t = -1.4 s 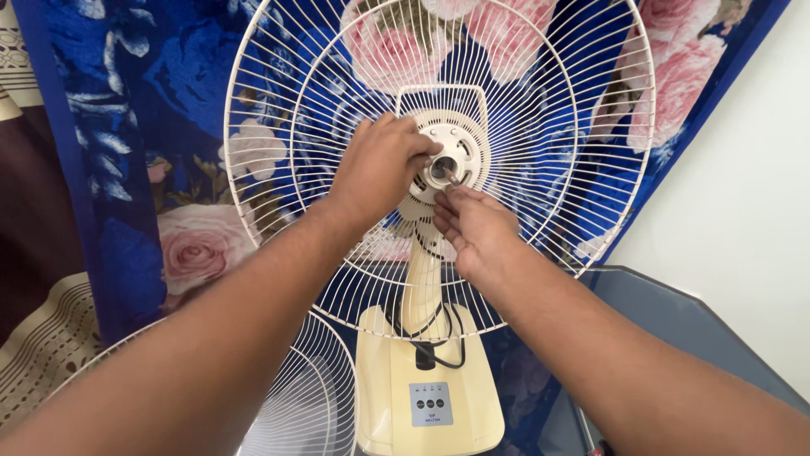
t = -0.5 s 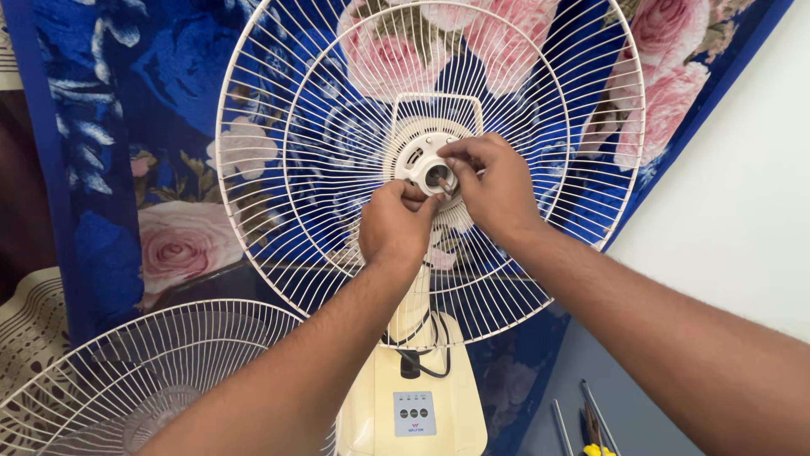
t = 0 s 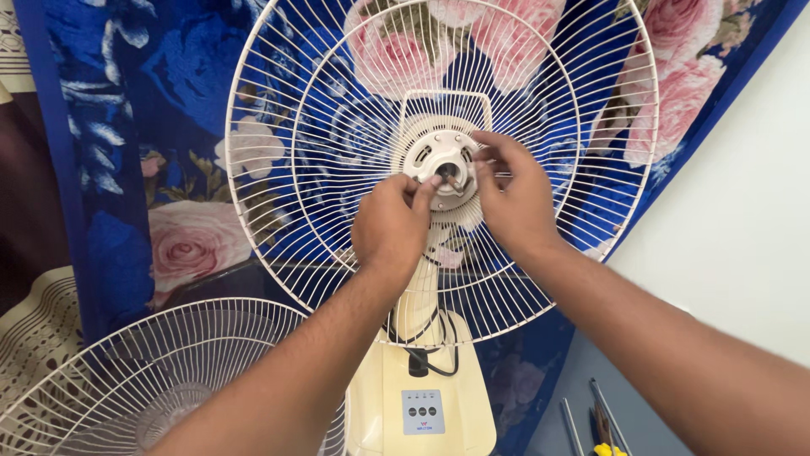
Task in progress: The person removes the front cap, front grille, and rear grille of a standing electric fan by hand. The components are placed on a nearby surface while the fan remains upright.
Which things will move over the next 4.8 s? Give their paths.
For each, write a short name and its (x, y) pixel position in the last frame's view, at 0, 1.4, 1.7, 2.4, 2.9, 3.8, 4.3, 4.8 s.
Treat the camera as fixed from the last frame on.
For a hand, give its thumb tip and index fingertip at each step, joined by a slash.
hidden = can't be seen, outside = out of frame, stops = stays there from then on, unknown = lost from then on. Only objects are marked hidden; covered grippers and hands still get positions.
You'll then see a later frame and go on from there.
left hand: (436, 183)/(419, 201) (452, 161)/(449, 159) (443, 159)/(439, 161) (428, 177)/(418, 180) (435, 191)/(432, 202) (434, 168)/(420, 173) (447, 155)/(448, 155) (444, 163)/(438, 157)
right hand: (477, 165)/(474, 136) (435, 184)/(433, 186) (456, 184)/(453, 181) (457, 171)/(457, 166) (456, 168)/(444, 151) (474, 183)/(479, 177) (440, 186)/(448, 189) (444, 187)/(460, 190)

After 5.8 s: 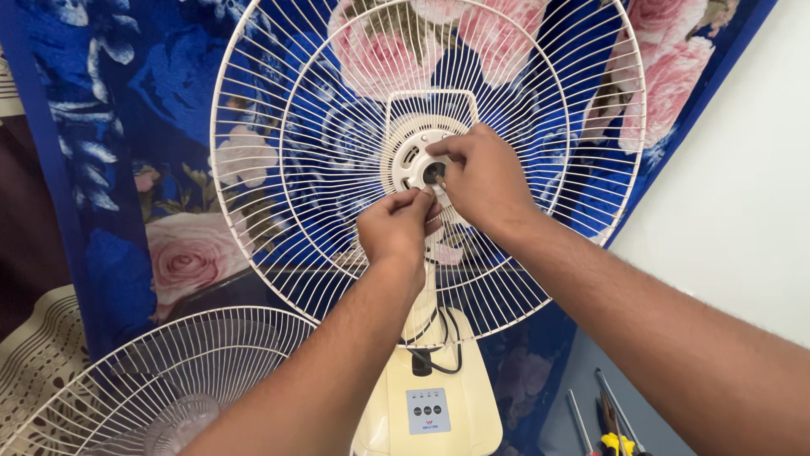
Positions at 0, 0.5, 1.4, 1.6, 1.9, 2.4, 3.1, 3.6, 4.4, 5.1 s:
left hand: (429, 194)/(428, 194) (429, 196)/(435, 201) (432, 156)/(429, 153) (436, 154)/(435, 150) (429, 158)/(430, 157) (424, 165)/(416, 165) (424, 188)/(420, 196) (430, 194)/(429, 203) (424, 151)/(416, 156) (440, 158)/(436, 155)
right hand: (453, 161)/(433, 155) (404, 188)/(406, 162) (444, 193)/(445, 194) (440, 191)/(442, 191) (441, 189)/(445, 188) (451, 180)/(452, 175) (445, 163)/(444, 154) (422, 167)/(415, 156) (462, 180)/(467, 180) (441, 191)/(439, 192)

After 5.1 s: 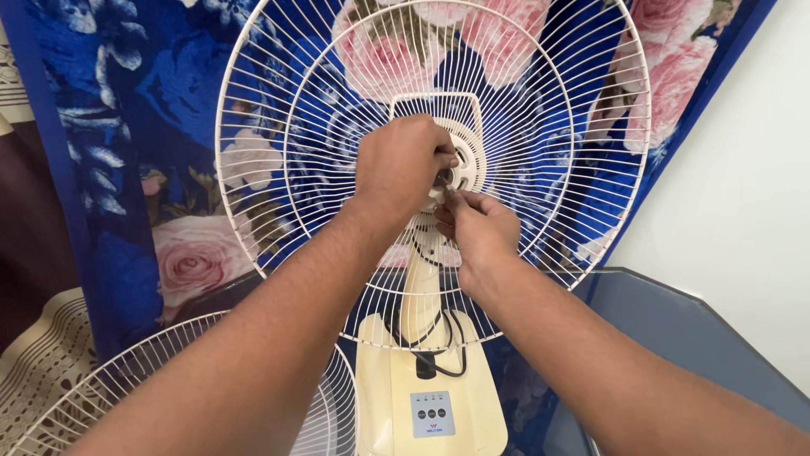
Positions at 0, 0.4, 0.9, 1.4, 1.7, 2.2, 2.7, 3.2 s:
left hand: (448, 162)/(444, 160) (441, 167)/(445, 159) (428, 179)/(426, 174) (429, 189)/(425, 200) (432, 190)/(448, 206) (421, 198)/(415, 210) (453, 152)/(444, 136) (445, 159)/(448, 155)
right hand: (449, 195)/(447, 196) (460, 192)/(457, 194) (458, 179)/(460, 172) (455, 170)/(447, 159) (435, 166)/(423, 157) (472, 165)/(459, 141) (458, 196)/(458, 196) (446, 191)/(456, 189)

